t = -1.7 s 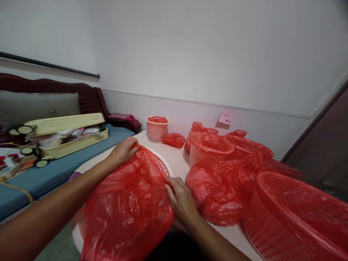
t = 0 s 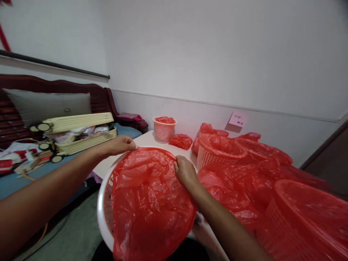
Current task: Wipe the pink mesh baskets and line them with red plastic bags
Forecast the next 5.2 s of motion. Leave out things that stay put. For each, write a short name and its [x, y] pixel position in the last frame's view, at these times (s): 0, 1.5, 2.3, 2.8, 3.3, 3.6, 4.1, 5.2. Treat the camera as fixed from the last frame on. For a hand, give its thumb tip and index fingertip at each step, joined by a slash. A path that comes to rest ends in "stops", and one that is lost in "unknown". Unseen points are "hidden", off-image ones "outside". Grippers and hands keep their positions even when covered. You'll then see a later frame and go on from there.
pink mesh basket: [146, 207] [162, 186] [155, 179] stops
red plastic liner bag: [151, 199] [163, 176] [158, 165] [156, 160] [156, 162] [156, 164] [155, 161] [154, 165]
left hand: [139, 147]/[133, 150] [133, 158]/[134, 157] [126, 168]/[128, 165] [124, 166]/[125, 163] [124, 170]/[126, 164] [124, 174]/[127, 170] [126, 179]/[127, 174] [141, 190]/[141, 190]
right hand: [176, 162]/[175, 162] [189, 158]/[188, 158] [182, 154]/[183, 158] [188, 167]/[188, 167] [187, 177]/[190, 178] [182, 182]/[186, 183] [181, 181]/[183, 180] [170, 194]/[168, 190]

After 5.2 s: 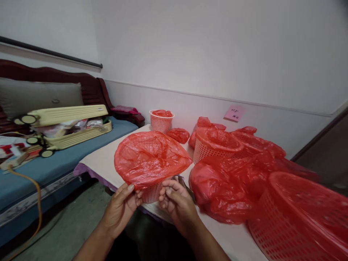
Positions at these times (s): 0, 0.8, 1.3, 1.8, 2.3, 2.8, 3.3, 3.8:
pink mesh basket: [149, 171] [149, 171] [149, 171] [150, 172] [146, 172] [150, 174] [158, 177] [154, 181]
red plastic liner bag: [150, 159] [150, 159] [151, 161] [151, 159] [150, 158] [155, 167] [164, 173] [159, 176]
left hand: [137, 185]/[136, 185] [139, 189]/[142, 191] [138, 186]/[138, 186] [135, 186]/[134, 187] [125, 174]/[126, 174] [111, 164]/[117, 166] [122, 157]/[126, 161] [114, 157]/[118, 162]
right hand: [166, 188]/[165, 184] [154, 191]/[147, 193] [165, 190]/[166, 193] [179, 175]/[180, 176] [148, 183]/[149, 169] [168, 196]/[166, 196] [182, 206]/[178, 205] [179, 208]/[175, 208]

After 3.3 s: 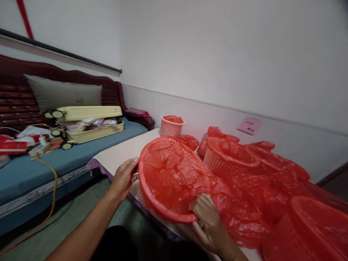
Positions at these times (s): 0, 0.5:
left hand: [138, 158]/[141, 163] [131, 157]/[133, 162]

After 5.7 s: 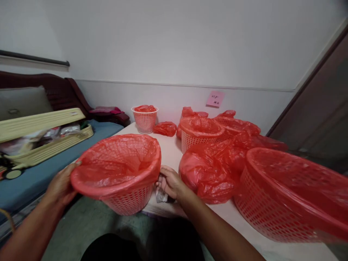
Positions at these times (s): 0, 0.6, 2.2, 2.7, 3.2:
pink mesh basket: [120, 178] [124, 177] [123, 177] [119, 176] [128, 141]
red plastic liner bag: [119, 165] [124, 166] [122, 168] [119, 170] [127, 137]
left hand: [87, 169]/[89, 163] [78, 171]/[87, 173] unknown
right hand: [159, 166]/[158, 168] [160, 155]/[164, 157] [157, 156]/[161, 157] [157, 158]/[160, 158] [155, 136]/[157, 137]

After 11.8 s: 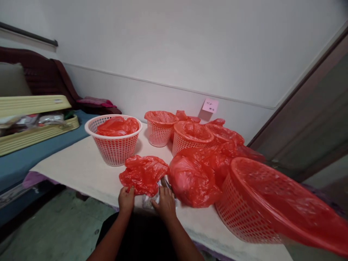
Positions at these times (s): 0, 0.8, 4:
crumpled red plastic bag: [144, 174] [156, 183] [155, 184]
brown and white striped cloth: [159, 196] [176, 209] [175, 208]
left hand: [133, 184]/[132, 189] [145, 197]/[150, 191] unknown
right hand: [154, 198]/[159, 187] [156, 201]/[154, 191] [163, 211]/[158, 204]

